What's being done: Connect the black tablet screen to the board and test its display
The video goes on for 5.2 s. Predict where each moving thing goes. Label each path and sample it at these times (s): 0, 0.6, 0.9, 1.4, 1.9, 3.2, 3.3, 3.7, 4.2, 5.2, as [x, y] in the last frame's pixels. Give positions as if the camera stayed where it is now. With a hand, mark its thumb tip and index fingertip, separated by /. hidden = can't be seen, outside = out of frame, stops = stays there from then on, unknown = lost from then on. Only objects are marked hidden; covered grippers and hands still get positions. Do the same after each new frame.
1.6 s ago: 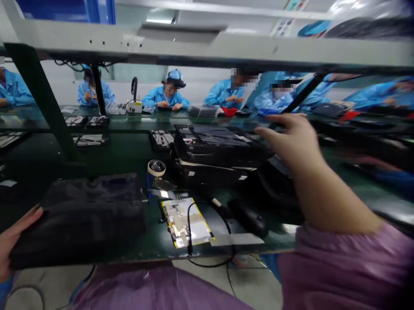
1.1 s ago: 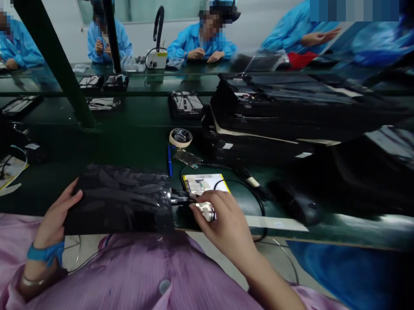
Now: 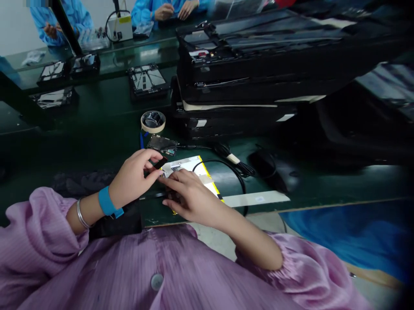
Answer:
small circuit board: [171, 183] [175, 189] [175, 189] [176, 191] [176, 191] [176, 187] [176, 187] [176, 188] [179, 188] [181, 189]
left hand: [159, 171]/[163, 162] [159, 183]/[155, 192] [159, 183]/[155, 191] [161, 186]/[156, 194] [160, 185]/[156, 194] [158, 185]/[160, 168] [142, 187]/[144, 165] [69, 210]/[71, 191] [71, 216]/[81, 201] [76, 225]/[89, 208]
right hand: [166, 198]/[159, 184] [174, 206]/[174, 194] [168, 209]/[168, 184] [168, 211]/[167, 181] [169, 212]/[169, 181] [177, 194]/[174, 171] [177, 185]/[177, 166] [177, 180]/[177, 166] stops

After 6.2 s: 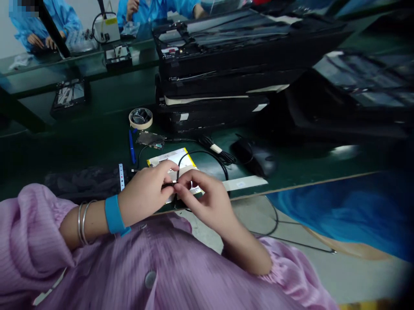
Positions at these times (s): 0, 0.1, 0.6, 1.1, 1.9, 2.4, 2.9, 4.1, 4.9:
left hand: [170, 187]/[178, 171] [167, 184]/[176, 174] [156, 181]/[159, 182] [157, 181]/[160, 182] [159, 182]/[160, 182] [167, 185]/[160, 190] [160, 183]/[159, 184] [158, 181]/[160, 182] [161, 179]/[160, 181]
right hand: [179, 183]/[182, 191] [176, 182]/[179, 190] [172, 182]/[170, 182] stops

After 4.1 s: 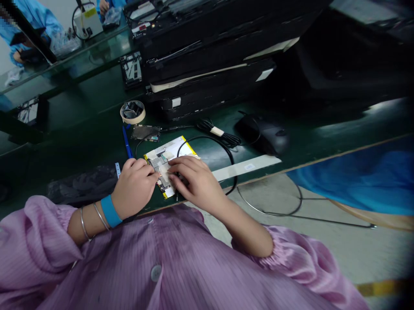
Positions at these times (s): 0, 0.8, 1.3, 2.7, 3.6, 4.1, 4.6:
black tablet screen: [83, 189] [83, 189] [83, 189] [83, 189] [83, 212] [75, 214] [83, 210]
small circuit board: [164, 173] [164, 174] [164, 173] [161, 182] [130, 205] [131, 199] [132, 194]
left hand: [156, 176]/[159, 178] [158, 175]/[158, 176] [157, 176]/[159, 177] [65, 226]/[74, 209] [56, 255]/[61, 233] [40, 249]/[34, 226] [62, 247]/[61, 224]
right hand: [172, 174]/[169, 175] [172, 174]/[169, 175] [172, 174]/[170, 175] [166, 181]/[163, 179] [128, 214]/[123, 215] unknown

